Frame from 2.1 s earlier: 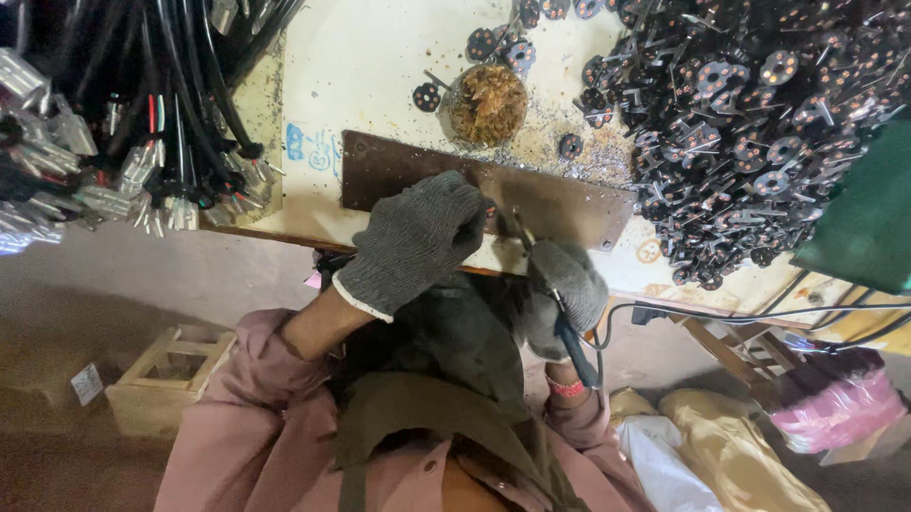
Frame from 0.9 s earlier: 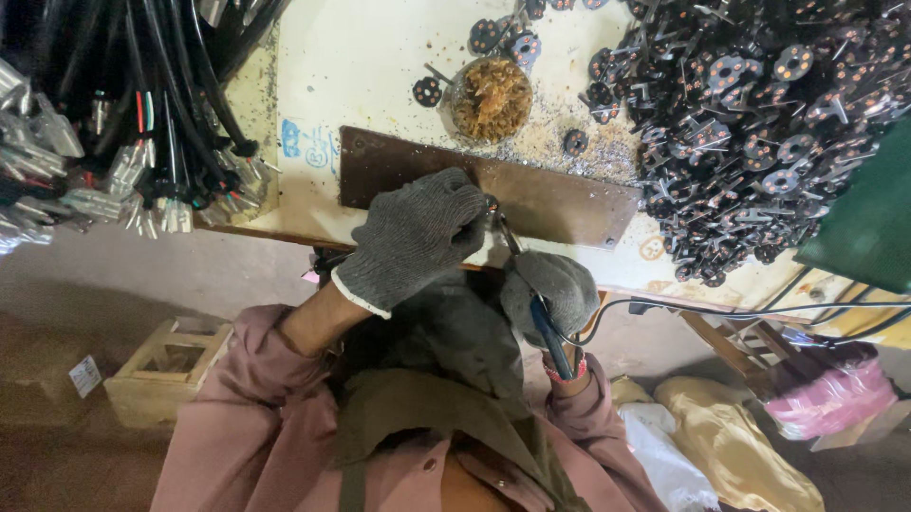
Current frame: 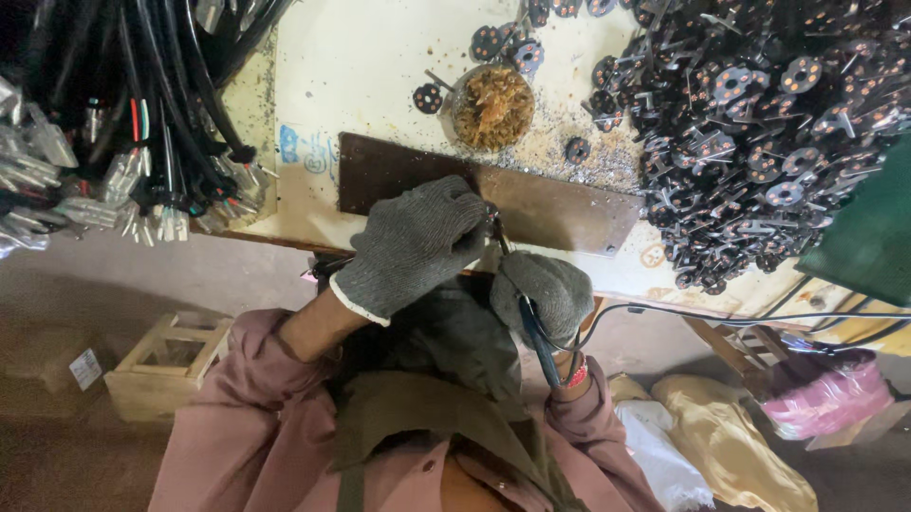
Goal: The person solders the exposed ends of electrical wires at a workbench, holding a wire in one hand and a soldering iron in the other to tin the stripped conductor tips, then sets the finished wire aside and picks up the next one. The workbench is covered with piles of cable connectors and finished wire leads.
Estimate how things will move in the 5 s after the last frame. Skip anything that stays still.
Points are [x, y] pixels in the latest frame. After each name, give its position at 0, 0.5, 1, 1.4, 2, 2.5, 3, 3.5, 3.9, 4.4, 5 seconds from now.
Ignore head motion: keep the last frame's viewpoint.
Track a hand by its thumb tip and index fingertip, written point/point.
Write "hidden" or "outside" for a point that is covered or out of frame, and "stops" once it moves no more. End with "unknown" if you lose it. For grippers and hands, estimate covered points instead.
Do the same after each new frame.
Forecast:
soldering iron with blue handle: [524, 306] [529, 308] [593, 270] [628, 245] [513, 285] [518, 273] [548, 292] [560, 255] [557, 254] [554, 262] [625, 319]
black cable with coloured wires: hidden hidden hidden hidden hidden hidden hidden hidden hidden [100, 41] [450, 233]
round black contact disc: [490, 212] [489, 215] [461, 202] [462, 205] [466, 202] hidden hidden hidden hidden hidden hidden
left hand: [483, 227]/[473, 220] [483, 238]/[476, 226] [449, 217]/[442, 216] [453, 225]/[448, 215] [456, 220]/[450, 213] [462, 252]/[475, 221] [637, 232]/[638, 196] [216, 92]/[178, 78] [211, 65]/[178, 42] [144, 129]/[107, 67] [451, 246]/[450, 236]
right hand: [498, 279]/[513, 269] [506, 284]/[521, 272] [576, 223]/[588, 213] [600, 165]/[625, 162] [519, 251]/[520, 220] [505, 227]/[523, 228] [554, 208]/[585, 192] [539, 208]/[564, 199] [541, 201]/[557, 191] [541, 212]/[546, 203] [614, 270]/[593, 232]

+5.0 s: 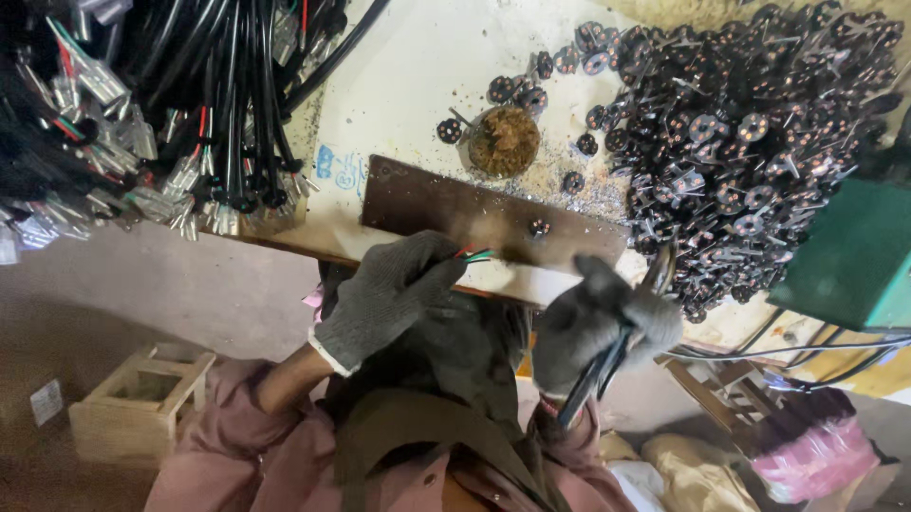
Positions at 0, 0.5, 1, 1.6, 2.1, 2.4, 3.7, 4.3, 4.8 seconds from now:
soldering iron with blue handle: [615, 348] [550, 310] [552, 312] [551, 316] [558, 313] [572, 308] [529, 332] stops
black cable with coloured wires: [458, 257] [462, 272] [450, 270] [472, 285] [472, 279] [439, 211] [340, 277] stops
left hand: [459, 268]/[458, 261] [466, 284]/[471, 270] [458, 266]/[458, 264] [462, 300]/[464, 288] [472, 289]/[475, 276] [455, 208]/[443, 200] [471, 254]/[460, 247] [475, 261]/[471, 248] [478, 255]/[476, 246]
right hand: [605, 302]/[585, 268] [491, 275]/[544, 254] [494, 281]/[535, 265] [480, 296]/[502, 262] [496, 284]/[535, 263] [521, 258]/[577, 257] [508, 312]/[520, 295] [496, 298]/[512, 290] [503, 304]/[515, 290]

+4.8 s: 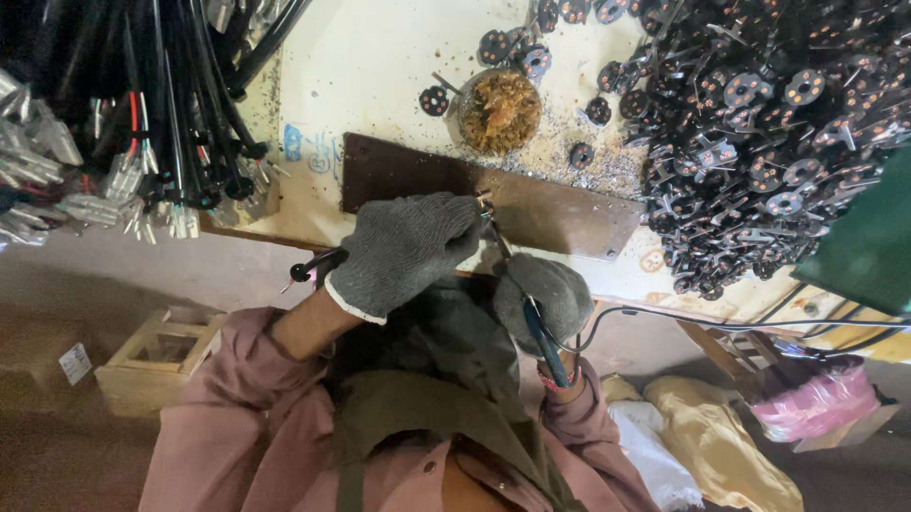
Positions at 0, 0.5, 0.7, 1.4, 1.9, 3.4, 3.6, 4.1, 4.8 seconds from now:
soldering iron with blue handle: [528, 304] [524, 303] [525, 303] [528, 302] [565, 281] [559, 281] [556, 275] [578, 297] [528, 278]
black cable with coloured wires: [325, 259] [325, 262] [325, 261] [325, 260] [317, 256] [470, 231] [472, 229] [439, 205] [461, 242]
round black contact disc: [483, 206] [483, 206] [483, 206] [483, 206] [485, 210] [481, 204] [482, 200] [450, 180] [475, 209]
left hand: [475, 230]/[472, 221] [475, 234]/[471, 223] [477, 236]/[473, 224] [475, 237]/[472, 221] [475, 225]/[471, 216] [468, 253]/[466, 235] [471, 247]/[466, 233] [454, 233]/[449, 213] [456, 251]/[457, 239]
right hand: [505, 278]/[516, 265] [502, 280]/[516, 267] [504, 271]/[519, 259] [505, 279]/[517, 266] [546, 261]/[559, 231] [493, 250]/[518, 229] [504, 248]/[547, 218] [535, 260]/[583, 245] [488, 249]/[519, 233]

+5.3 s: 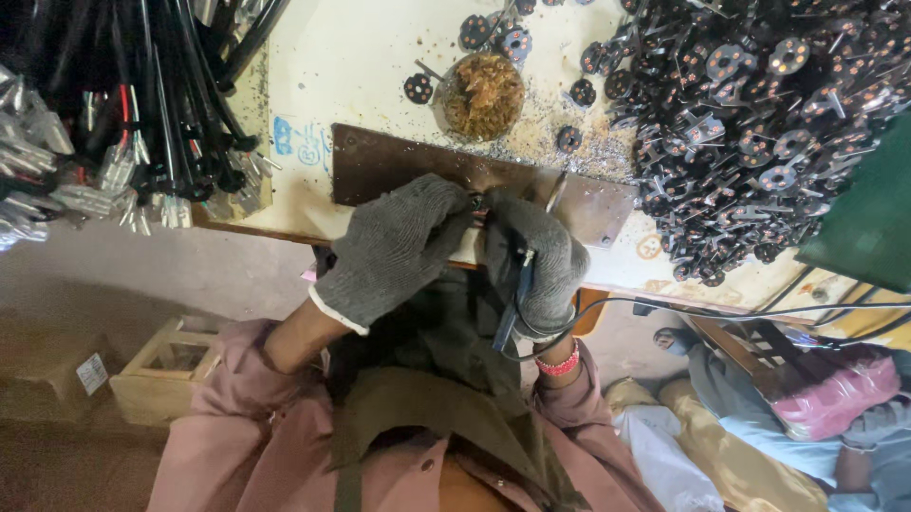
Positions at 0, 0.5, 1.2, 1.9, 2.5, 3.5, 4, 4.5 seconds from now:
soldering iron with blue handle: [525, 267] [525, 264] [527, 291] [515, 297] [523, 295] stops
black cable with coloured wires: [470, 216] [475, 212] [323, 258] stops
right hand: [491, 226]/[510, 204] [476, 228]/[505, 203] [503, 268]/[514, 255] [494, 272]/[507, 264] [494, 268]/[507, 259] [500, 269]/[512, 256] stops

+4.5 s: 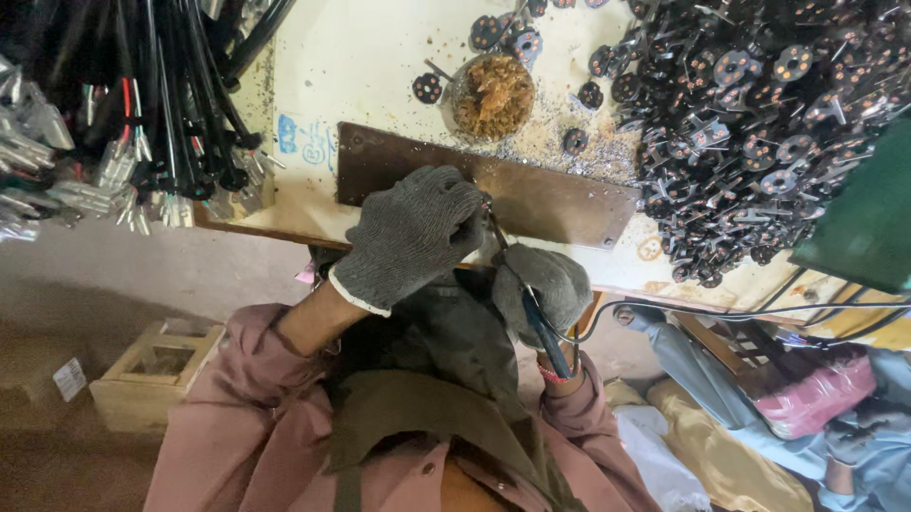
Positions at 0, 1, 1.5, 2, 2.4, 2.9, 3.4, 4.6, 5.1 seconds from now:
soldering iron with blue handle: [527, 294] [525, 301] [575, 273] [571, 281] [567, 260] [536, 262] [590, 329] hidden [563, 255]
black cable with coloured wires: [322, 259] [324, 264] [305, 259] [306, 263] [304, 264] [301, 264] hidden hidden hidden
round black contact disc: [484, 202] [484, 208] [449, 195] [454, 196] [454, 190] [454, 191] [500, 210] hidden hidden
round black contact disc: hidden hidden hidden [553, 201] [547, 196] [538, 190] [542, 180] stops
left hand: [477, 223]/[473, 205] [474, 234]/[472, 212] [435, 206]/[429, 206] [442, 209]/[438, 207] [445, 202]/[435, 198] [447, 206]/[433, 199] [493, 220]/[483, 213] [781, 91]/outside [191, 94]/[169, 95]
right hand: [504, 269]/[515, 260] [497, 283]/[514, 269] [568, 253]/[575, 240] [561, 224]/[570, 218] [537, 207]/[570, 193] [530, 231]/[537, 202] [571, 271]/[576, 262] [554, 228]/[574, 218] [537, 232]/[553, 208]

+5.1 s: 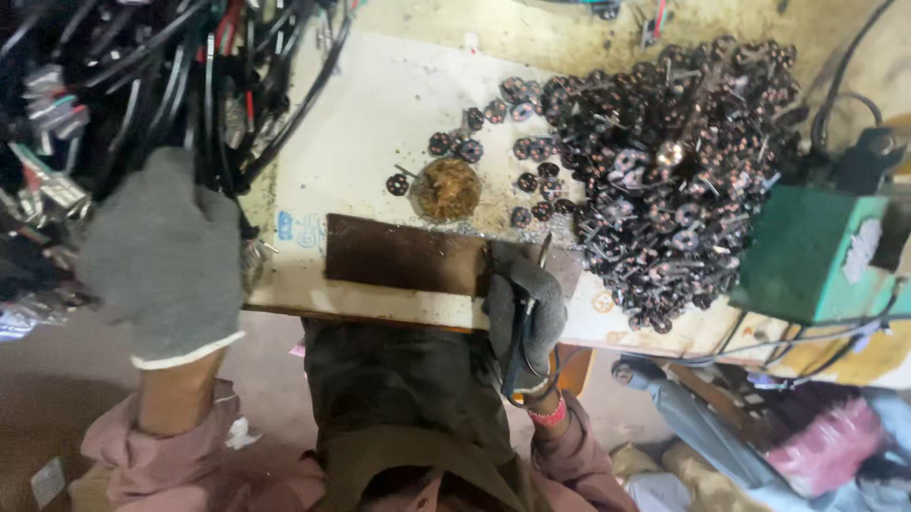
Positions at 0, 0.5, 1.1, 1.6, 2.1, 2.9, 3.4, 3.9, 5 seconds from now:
soldering iron with blue handle: [527, 316] [495, 357] [502, 335] [521, 341] [522, 342] [513, 341] [533, 339] [527, 318] [514, 355]
black cable with coloured wires: [178, 100] [451, 278] [428, 301] [438, 315] [440, 325] [449, 322] [441, 326] [420, 213] [313, 332]
round black contact disc: [497, 252] [497, 252] [497, 252] [497, 252] [497, 252] [497, 252] [497, 252] [490, 264] [453, 273]
left hand: [210, 203]/[193, 205] [408, 297]/[414, 284] [421, 312]/[427, 292] [430, 322]/[431, 304] [431, 323]/[436, 317] [434, 327]/[438, 313] [452, 329]/[450, 321] [433, 210]/[421, 197] [445, 285]/[431, 283]
right hand: [503, 296]/[514, 275] [522, 329]/[526, 313] [487, 306]/[494, 288] [463, 321]/[503, 302] [473, 331]/[505, 302] [459, 332]/[496, 300] [473, 327]/[519, 296] [485, 281]/[520, 277] [492, 344]/[502, 323]

